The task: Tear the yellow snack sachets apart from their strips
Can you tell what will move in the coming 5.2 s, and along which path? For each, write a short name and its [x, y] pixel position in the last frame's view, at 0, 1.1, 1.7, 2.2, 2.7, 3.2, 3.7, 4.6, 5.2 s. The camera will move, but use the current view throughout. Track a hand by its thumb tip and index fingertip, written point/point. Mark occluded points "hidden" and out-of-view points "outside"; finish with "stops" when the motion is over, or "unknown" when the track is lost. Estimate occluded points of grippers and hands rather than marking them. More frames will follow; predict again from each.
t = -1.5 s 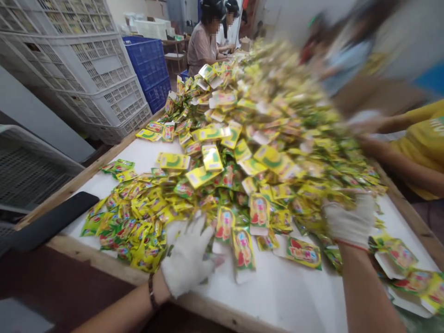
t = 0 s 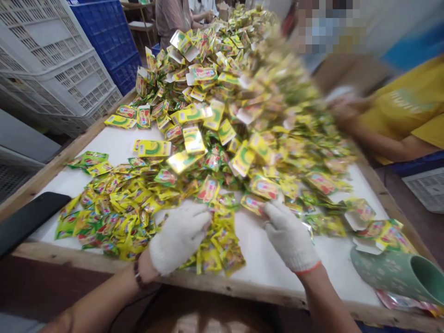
yellow-green snack carton: [209, 191] [209, 191] [209, 191] [209, 198] [210, 206] [210, 200] [215, 203] [222, 202] [223, 206]
yellow-green snack carton: [256, 206] hidden [268, 212] stops
small bunch of yellow sachets: hidden [216, 206] [214, 204] [243, 191] [244, 189] [233, 200] [232, 201] hidden hidden
left hand: [204, 220]/[208, 225] [213, 204]/[211, 191] [215, 207]/[209, 204] [203, 208]/[216, 201] [205, 221]/[205, 194] [204, 204]/[208, 190] [207, 207]/[212, 194] [223, 200]/[215, 184] [226, 216]/[229, 203]
right hand: [269, 219]/[257, 212] [224, 202]/[219, 195] [219, 205]/[221, 199] [242, 185]/[243, 181] [243, 182]/[245, 180] [233, 197]/[232, 196] [235, 199]/[229, 195] [231, 193]/[235, 186] [227, 197]/[235, 177]

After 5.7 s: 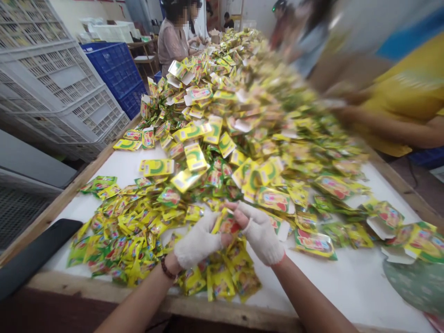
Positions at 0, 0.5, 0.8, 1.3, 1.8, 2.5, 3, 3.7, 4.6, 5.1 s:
yellow-green snack carton: [226, 227] [224, 227] [231, 228] [340, 292] stops
yellow-green snack carton: [187, 179] [187, 179] [187, 179] [187, 179] [187, 179] [187, 179] [190, 178] [221, 208] [214, 214] [222, 214]
small bunch of yellow sachets: hidden hidden hidden hidden hidden [225, 203] [237, 207] [248, 200] [240, 206] [237, 209]
left hand: [237, 237]/[237, 220] [233, 234]/[234, 213] [238, 237]/[235, 226] [220, 208]/[222, 209] [218, 205]/[217, 204] [224, 202]/[217, 200] [192, 183]/[186, 170] [217, 218]/[217, 192] [210, 220]/[215, 199] [215, 220]/[220, 202]
right hand: [234, 211]/[224, 207] [234, 221]/[223, 204] [238, 218]/[228, 208] [247, 217]/[241, 219] [237, 212]/[236, 199] [228, 204]/[233, 200] [232, 203]/[234, 199] [247, 198]/[248, 192] [238, 203]/[239, 199] [236, 209]/[237, 207]

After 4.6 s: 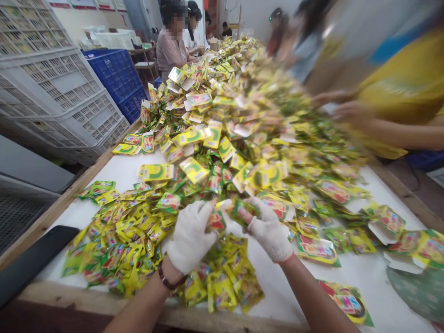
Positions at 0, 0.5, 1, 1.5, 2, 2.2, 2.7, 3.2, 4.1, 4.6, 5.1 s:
yellow-green snack carton: [214, 220] [223, 219] [228, 222] [227, 219] [229, 228] [227, 233] [230, 228] [226, 230] [336, 278] stops
left hand: [210, 226]/[215, 204] [216, 226]/[221, 207] [221, 223]/[226, 206] [223, 215]/[219, 200] [238, 242]/[241, 224] [237, 244]/[241, 234] [236, 246]/[239, 221] unknown
right hand: [239, 209]/[240, 204] [237, 214]/[237, 212] [230, 227]/[240, 235] [236, 210]/[235, 204] [238, 216]/[241, 202] [236, 221]/[229, 205] [235, 215]/[229, 210] [233, 225]/[225, 213] [215, 214]/[215, 207] [231, 208]/[232, 211] [227, 213]/[230, 213]

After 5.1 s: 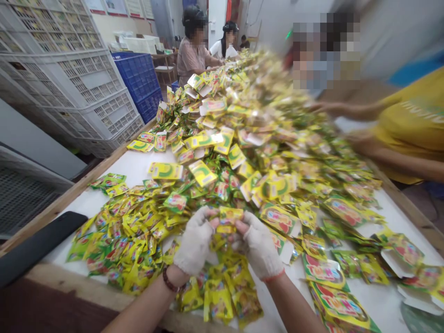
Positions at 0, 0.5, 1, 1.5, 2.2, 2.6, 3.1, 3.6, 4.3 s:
yellow-green snack carton: [202, 172] [202, 172] [200, 174] [214, 206] [220, 226] [226, 233] [228, 232] [227, 228] [231, 234]
small bunch of yellow sachets: [229, 220] [226, 221] [238, 225] [244, 220] [243, 233] [245, 237] hidden hidden hidden
left hand: [221, 216]/[216, 216] [218, 219]/[211, 223] [200, 175]/[205, 173] [202, 212]/[208, 184] [215, 224]/[220, 214] [222, 235]/[229, 224] [226, 240]/[228, 222] [224, 232]/[225, 220] [233, 230]/[227, 217]
right hand: [233, 219]/[234, 220] [227, 222]/[231, 214] [236, 222]/[234, 215] [242, 222]/[240, 210] [242, 230]/[241, 230] [245, 237]/[238, 234] [243, 226]/[238, 228] [229, 236]/[231, 249] [238, 226]/[238, 226]

